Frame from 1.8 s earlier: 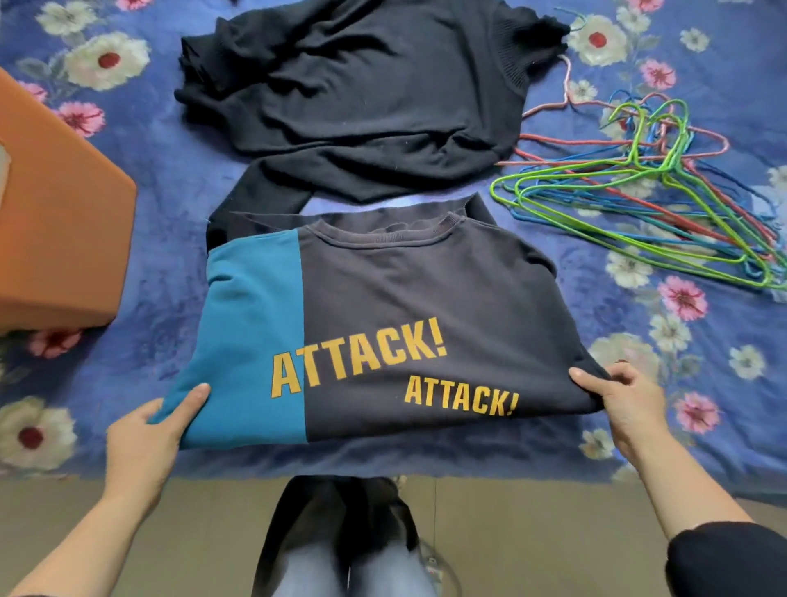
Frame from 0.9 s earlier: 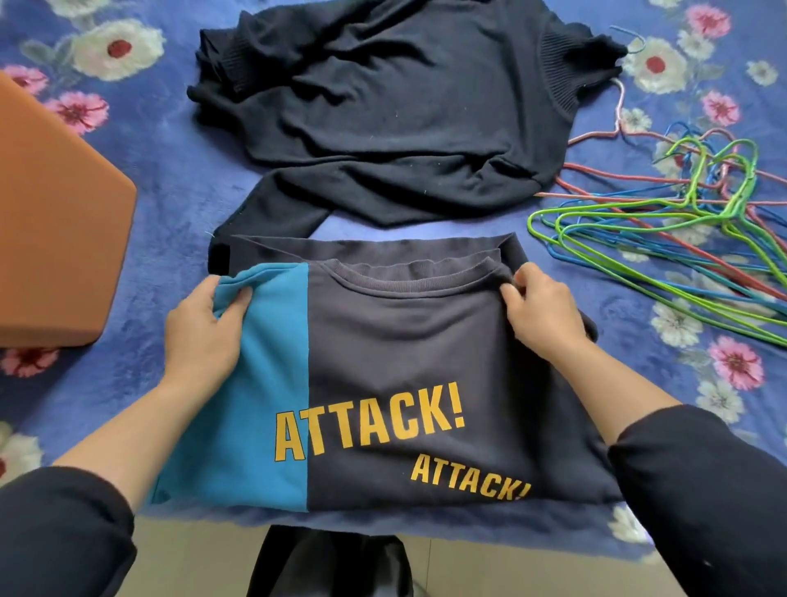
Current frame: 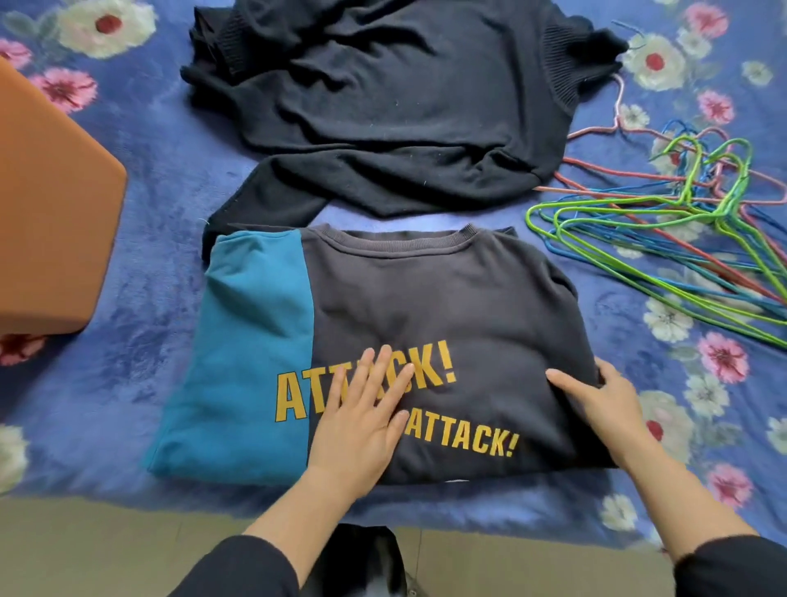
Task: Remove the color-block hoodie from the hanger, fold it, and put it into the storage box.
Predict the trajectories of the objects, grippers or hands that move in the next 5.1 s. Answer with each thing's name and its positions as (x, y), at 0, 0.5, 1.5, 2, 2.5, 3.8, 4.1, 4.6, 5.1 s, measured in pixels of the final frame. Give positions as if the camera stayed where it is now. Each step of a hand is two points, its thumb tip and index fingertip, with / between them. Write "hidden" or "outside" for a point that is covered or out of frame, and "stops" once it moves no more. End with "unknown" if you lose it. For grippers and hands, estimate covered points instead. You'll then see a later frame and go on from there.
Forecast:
gray and teal color-block sweatshirt: (387, 354) (225, 469) (184, 412) (114, 413) outside hidden hidden hidden outside
left hand: (402, 412)/(403, 366) (334, 344)/(360, 338) (226, 435)/(217, 412) (155, 371)/(48, 342) (118, 428)/(159, 417) outside outside outside outside
right hand: (546, 372)/(564, 363) (402, 390)/(381, 312) (341, 365)/(364, 345) (364, 355)/(372, 361) (329, 356)/(329, 362) outside outside outside outside

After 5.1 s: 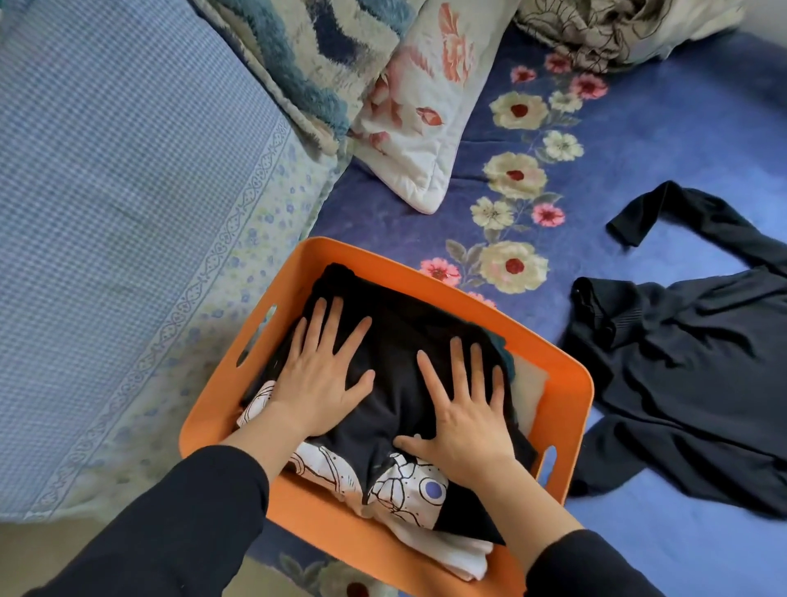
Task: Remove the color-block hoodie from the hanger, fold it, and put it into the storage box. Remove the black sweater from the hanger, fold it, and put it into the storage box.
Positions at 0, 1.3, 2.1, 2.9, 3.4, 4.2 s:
gray and teal color-block sweatshirt: (387, 406) hidden hidden hidden (450, 369) (450, 369)
black turtleneck sweater: (701, 369) (701, 369) (709, 379) (759, 460) outside outside
left hand: (368, 369)/(360, 317) outside outside outside outside unknown
right hand: (393, 435)/(427, 348) outside outside outside outside unknown

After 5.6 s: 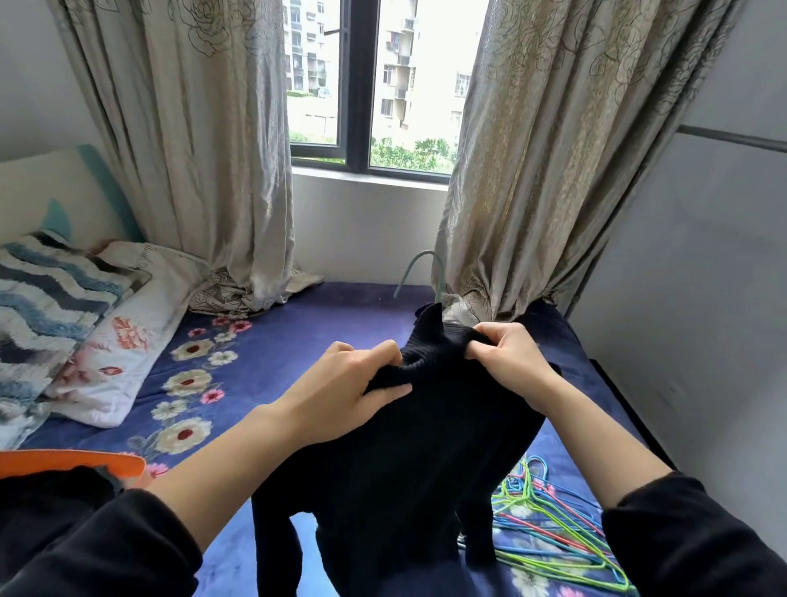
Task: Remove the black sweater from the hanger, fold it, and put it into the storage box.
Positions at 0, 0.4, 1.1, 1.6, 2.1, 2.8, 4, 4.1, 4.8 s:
black turtleneck sweater: (400, 462) (396, 462) (391, 455) (381, 444) (392, 451) (404, 465) (385, 492) (387, 489) (352, 414)
teal wire hanger: (424, 261) (429, 314) (508, 347) (496, 359) (498, 354) (490, 378) (544, 455) (536, 468) (502, 497)
left hand: (411, 384)/(392, 368) (377, 381)/(365, 380) (332, 403)/(319, 385) (312, 364)/(309, 361) (324, 373)/(308, 368) (312, 371)/(307, 356) (347, 434)/(346, 419) (354, 422)/(354, 417) (267, 260)/(284, 250)
right hand: (464, 351)/(463, 356) (451, 353)/(443, 344) (515, 302)/(540, 309) (500, 323)/(526, 333) (506, 319)/(539, 327) (488, 349)/(522, 352) (553, 379)/(569, 392) (556, 382)/(566, 399) (385, 349)/(382, 353)

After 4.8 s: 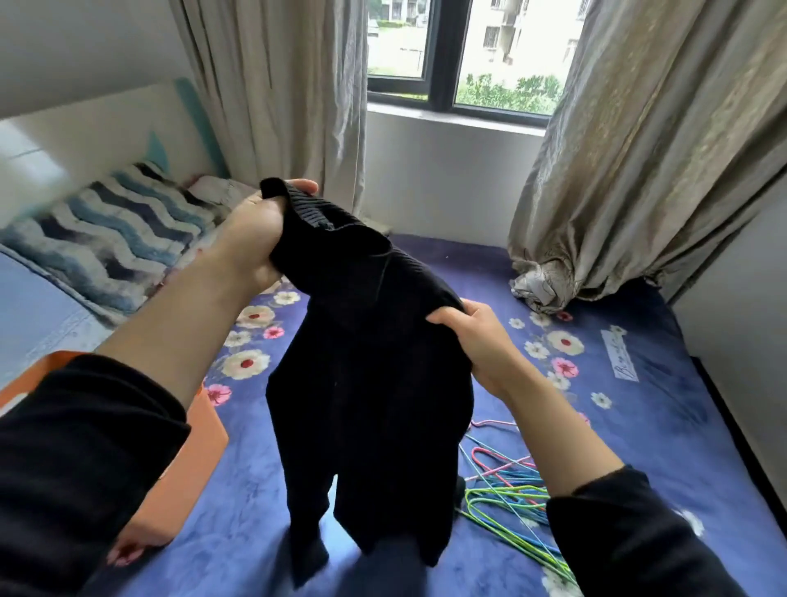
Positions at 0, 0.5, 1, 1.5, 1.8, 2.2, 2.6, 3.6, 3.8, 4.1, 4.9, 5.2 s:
black turtleneck sweater: (375, 388) (385, 356) (410, 377) (389, 344) (384, 301) (368, 335) (382, 413) (359, 383) (363, 444) (368, 452) (363, 470) (362, 469)
left hand: (299, 202)/(315, 191) (241, 243)/(262, 247) (437, 257)/(443, 284) (372, 144)/(413, 151) (318, 79)/(347, 87) (196, 140)/(188, 164) (211, 215)/(182, 225) (249, 409)/(248, 397) (259, 526)/(262, 525) (298, 565)/(289, 583) outside outside
right hand: (425, 319)/(420, 324) (472, 239)/(464, 214) (465, 224)/(467, 208) (367, 389)/(431, 350) (394, 341)/(399, 353) (493, 271)/(533, 295) (584, 350)/(585, 337) (535, 447)/(523, 420) (491, 555)/(492, 529) (386, 582)/outside outside outside

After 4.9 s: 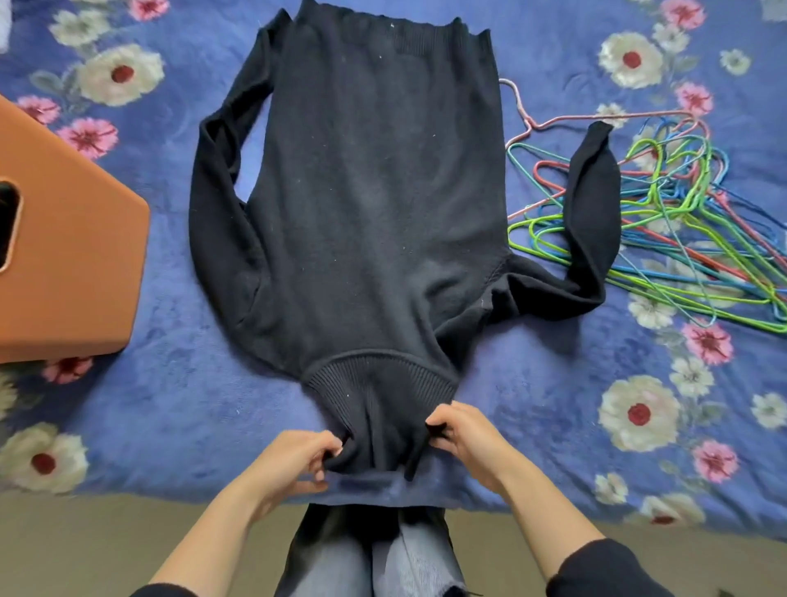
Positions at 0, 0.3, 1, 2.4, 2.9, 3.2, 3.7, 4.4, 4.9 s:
black turtleneck sweater: (381, 215) (377, 217) (380, 182) (396, 186) (384, 188) (384, 191) (376, 189) (370, 184) (383, 188)
left hand: (345, 448)/(328, 459) (348, 410)/(332, 439) (395, 321)/(397, 301) (501, 367)/(507, 354) (375, 215)/(380, 218) (366, 163)/(363, 150) (213, 121)/(205, 135) (162, 91)/(151, 91) (324, 180)/(341, 122)
right hand: (420, 425)/(436, 422) (424, 415)/(428, 417) (563, 260)/(569, 257) (447, 150)/(460, 121) (440, 289)/(446, 281) (440, 254)/(441, 253) (356, 224)/(360, 185) (354, 228)/(359, 187) (353, 232)/(356, 185)

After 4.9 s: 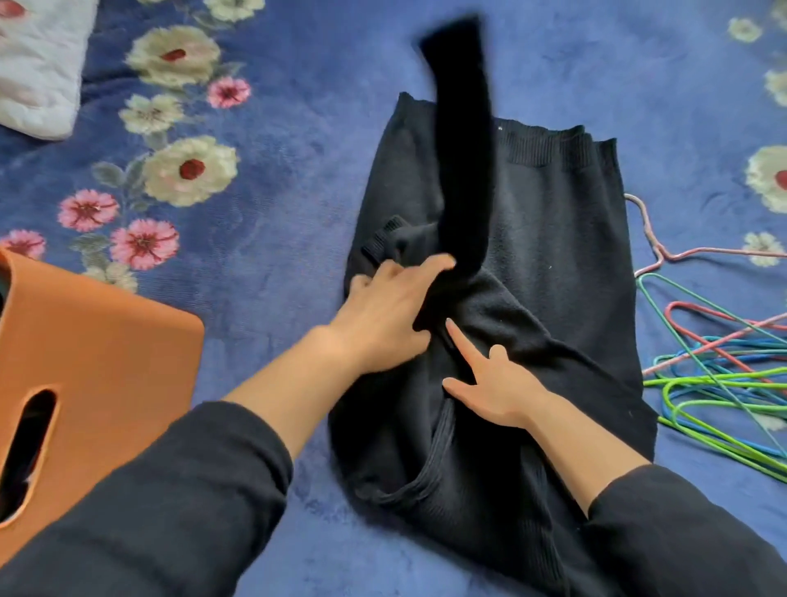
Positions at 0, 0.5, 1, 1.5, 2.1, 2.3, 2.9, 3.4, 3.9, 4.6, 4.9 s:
black turtleneck sweater: (492, 338) (491, 340) (475, 335) (478, 351) (482, 351) (488, 353) (486, 431) (510, 328) (488, 308) (457, 538) (455, 534)
left hand: (422, 328)/(450, 261) (382, 341)/(390, 310) (340, 455)/(309, 459) (280, 510)/(312, 470) (326, 463)/(325, 477) (324, 476)/(332, 475) (273, 538)/(294, 513) (338, 173)/(359, 187) (367, 341)/(352, 344) outside/(290, 592) outside/(435, 533)
right hand: (443, 377)/(448, 315) (489, 266)/(480, 283) (512, 230)/(516, 232) (599, 256)/(605, 240) (615, 533)/(631, 583) (606, 555)/(609, 541) outside/(683, 545) (773, 261)/(740, 264) (610, 403)/(612, 459) outside outside/(587, 583)

